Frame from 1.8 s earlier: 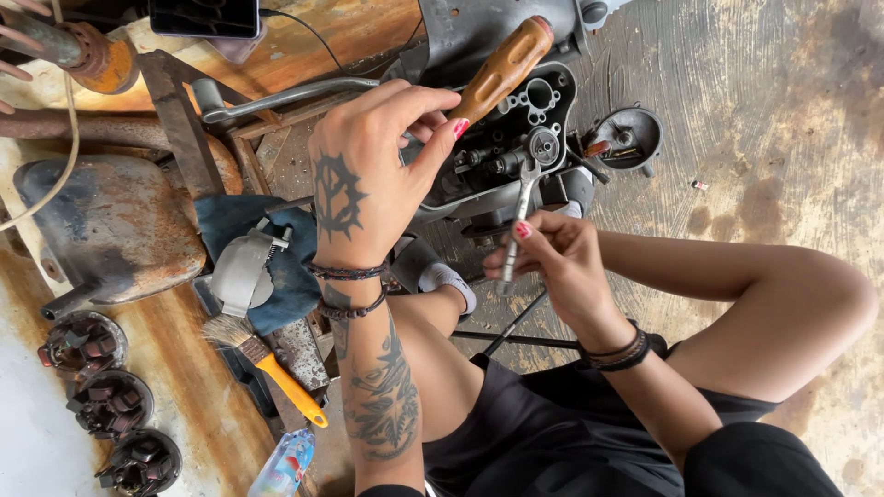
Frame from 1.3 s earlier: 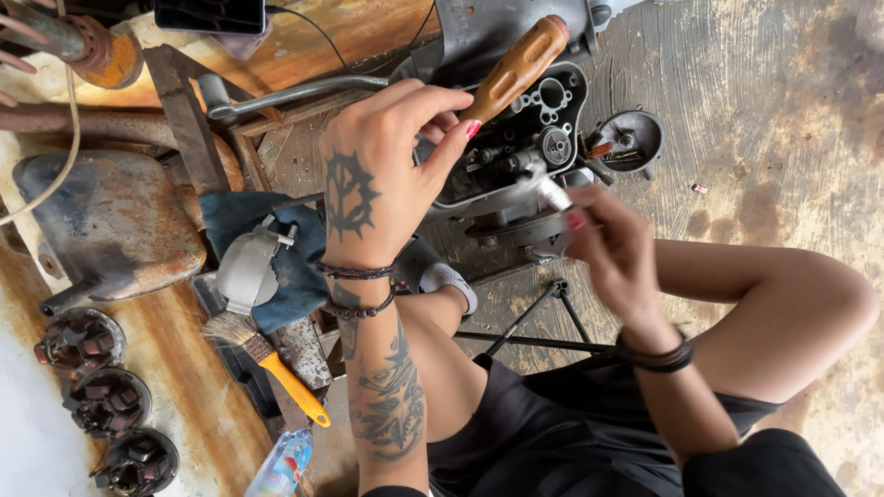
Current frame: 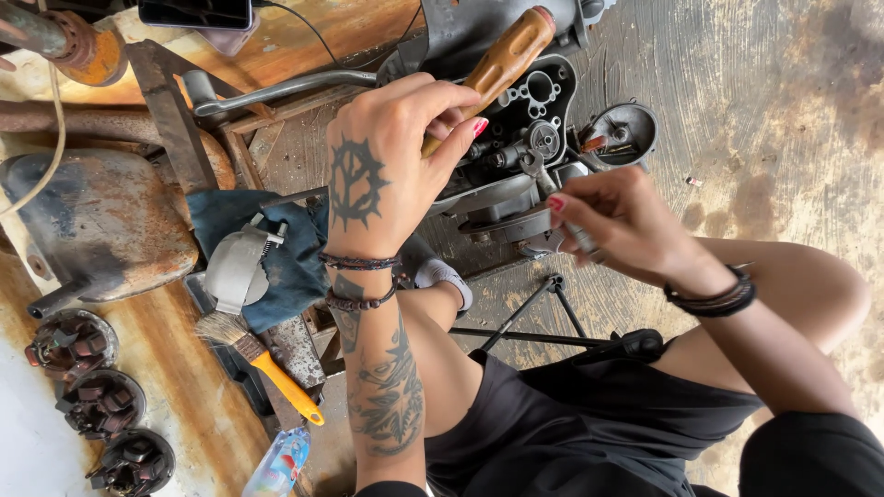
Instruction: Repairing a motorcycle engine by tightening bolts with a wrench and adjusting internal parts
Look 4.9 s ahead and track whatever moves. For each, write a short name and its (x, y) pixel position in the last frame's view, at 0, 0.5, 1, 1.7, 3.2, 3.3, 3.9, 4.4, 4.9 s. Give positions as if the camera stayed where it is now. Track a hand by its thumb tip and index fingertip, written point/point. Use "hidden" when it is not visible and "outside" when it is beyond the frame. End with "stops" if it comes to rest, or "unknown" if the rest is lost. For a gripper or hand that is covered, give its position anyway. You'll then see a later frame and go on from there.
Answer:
silver open-end wrench: (564, 214) (493, 211) (606, 169) (562, 203) (547, 209) (524, 209) (602, 162) (589, 171) (593, 153)
left hand: (483, 120)/(480, 111) (476, 122)/(471, 111) (478, 130)/(480, 111) (497, 159)/(501, 150) (498, 158)/(498, 149) (497, 159)/(496, 151) (498, 150)/(500, 148) stops
right hand: (551, 210)/(556, 237) (503, 199)/(476, 209) (598, 168)/(598, 149) (550, 195)/(571, 212) (538, 193)/(532, 222) (519, 195)/(503, 218) (580, 163)/(593, 165) (568, 172)/(588, 182) (574, 154)/(593, 168)

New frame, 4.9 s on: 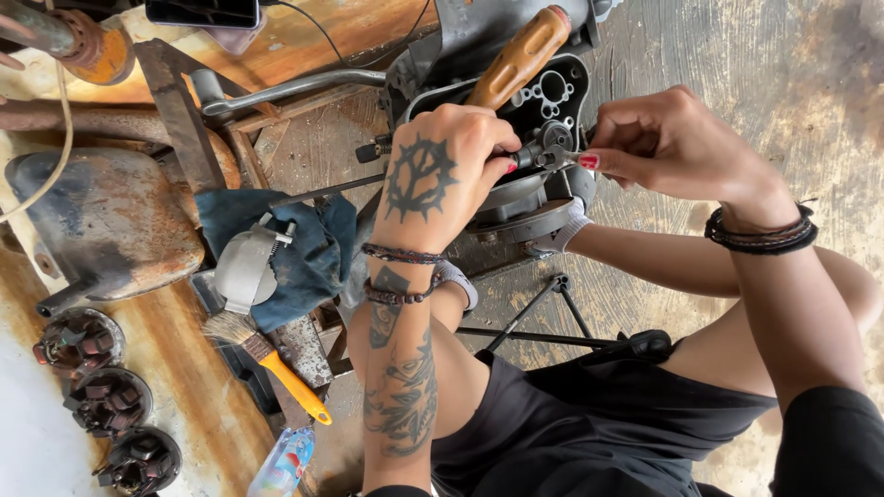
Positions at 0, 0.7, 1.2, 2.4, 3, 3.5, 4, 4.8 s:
silver open-end wrench: (605, 160) (605, 157) (598, 163) (619, 167) (584, 197) (531, 225) (609, 164) (521, 221)
right hand: (586, 162)/(605, 176) (587, 159)/(605, 168) (588, 162)/(596, 183) (595, 174)/(609, 158) (571, 182)/(584, 198) (538, 207)/(536, 211) (593, 164)/(606, 166) (528, 201)/(536, 211)

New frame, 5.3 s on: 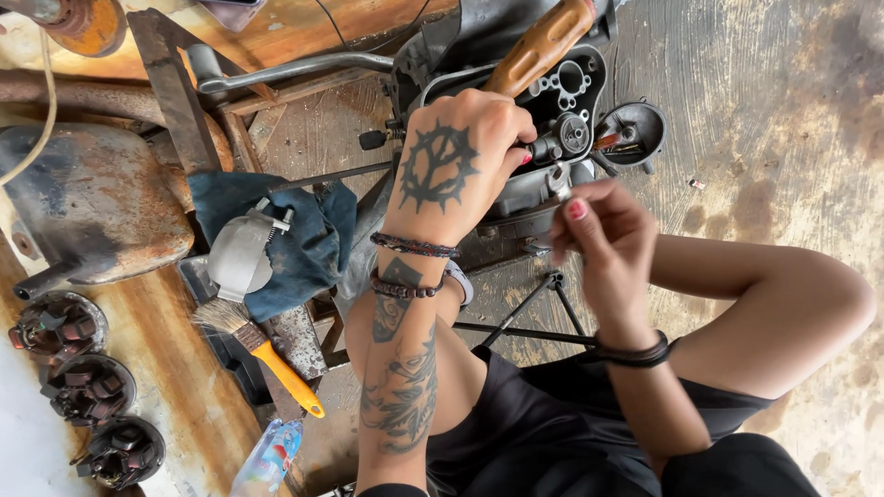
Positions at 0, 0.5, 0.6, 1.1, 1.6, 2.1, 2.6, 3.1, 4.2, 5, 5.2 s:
silver open-end wrench: (572, 221) (617, 150) (617, 151) (594, 201) (568, 217) (625, 160) (609, 180) (531, 219) (615, 173) (618, 200) (624, 182)
right hand: (571, 204)/(565, 211) (601, 153)/(614, 164) (599, 148)/(608, 159) (577, 178)/(584, 201) (580, 189)/(564, 192) (609, 153)/(624, 161) (590, 166)/(597, 184) (540, 197)/(539, 217) (594, 163)/(595, 171) (611, 181)/(594, 183) (600, 172)/(611, 173)

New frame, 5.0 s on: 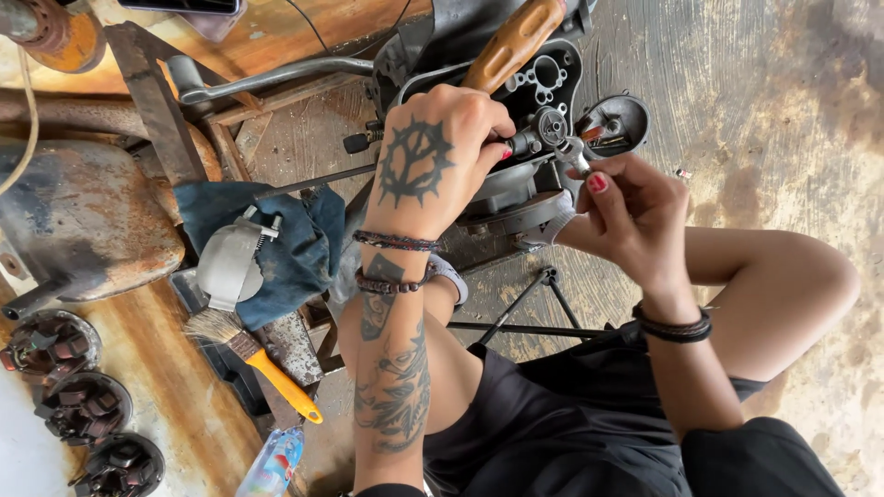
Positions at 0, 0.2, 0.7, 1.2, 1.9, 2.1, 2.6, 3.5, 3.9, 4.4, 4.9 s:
silver open-end wrench: (599, 193) (605, 175) (605, 154) (588, 176) (592, 182) (609, 168) (587, 143) (583, 147) (591, 187) (550, 211) (540, 204)
left hand: (504, 148)/(505, 135) (507, 147)/(505, 133) (506, 147)/(507, 135) (504, 149)/(505, 134) (507, 147)/(507, 135) (508, 145)/(507, 134) (509, 147)/(502, 139) (508, 143)/(479, 153) (507, 142)/(486, 153) (505, 145)/(501, 141) (505, 147)/(493, 147)
right hand: (592, 175)/(576, 178) (581, 167)/(591, 168) (582, 148)/(597, 161) (569, 167)/(585, 183) (585, 167)/(583, 172) (577, 175)/(591, 148) (531, 151)/(560, 147) (555, 142)/(565, 156) (589, 178)/(597, 178) (551, 200)/(555, 206) (542, 187)/(548, 200)

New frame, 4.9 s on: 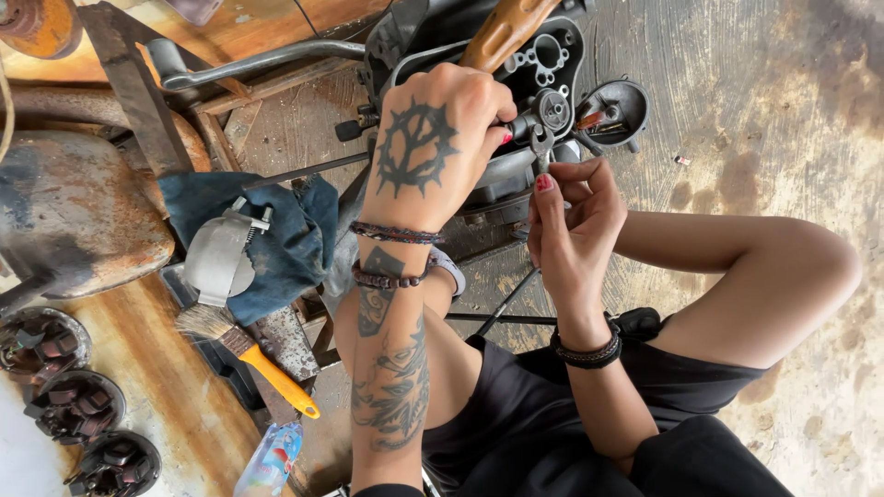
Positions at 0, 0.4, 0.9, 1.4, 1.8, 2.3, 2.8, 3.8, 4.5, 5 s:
silver open-end wrench: (544, 191) (551, 187) (553, 185) (550, 184) (601, 129) (582, 55) hidden hidden (607, 173) (602, 190)
left hand: (507, 132)/(495, 132) (500, 133)/(503, 128) (501, 131)/(502, 121) (503, 131)/(500, 125) (506, 133)/(507, 119) (512, 129)/(513, 111) (508, 57)/(488, 84) (499, 77)/(499, 83) (523, 103)/(517, 102) (515, 122)/(519, 118)
right hand: (546, 173)/(553, 187) (551, 171)/(558, 180) (547, 166)/(555, 171) (547, 162)/(553, 178) (581, 120)/(585, 127) (571, 98)/(591, 46) (544, 63)/(552, 93) (611, 169)/(607, 206) (627, 169)/(608, 162) (607, 190)/(602, 178)

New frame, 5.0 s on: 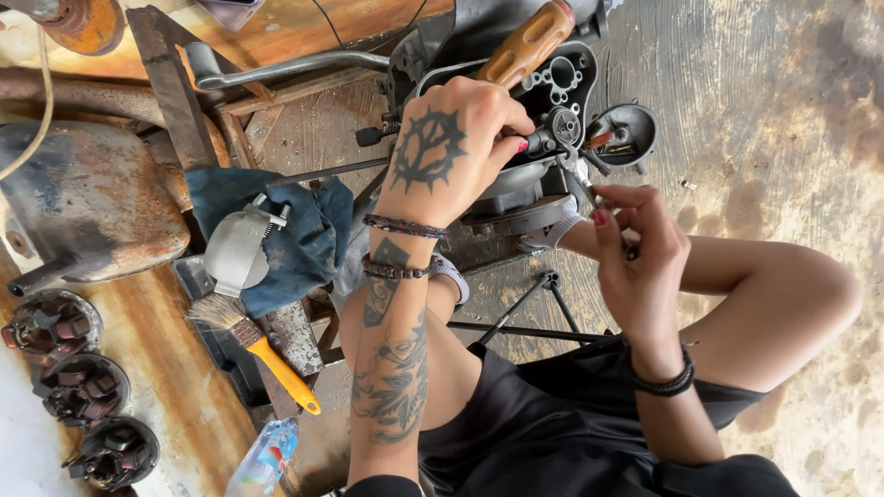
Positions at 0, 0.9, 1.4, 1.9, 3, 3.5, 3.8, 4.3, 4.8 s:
silver open-end wrench: (599, 207) (554, 200) (575, 192) (584, 100) (556, 201) (552, 200) (556, 200) (572, 192) (577, 181)
right hand: (605, 207)/(600, 195) (559, 212)/(570, 204) (579, 190)/(582, 197) (599, 97)/(586, 98) (558, 201)/(561, 177) (551, 201)/(548, 183) (556, 202)/(552, 182) (557, 188)/(554, 173) (564, 174)/(566, 158)

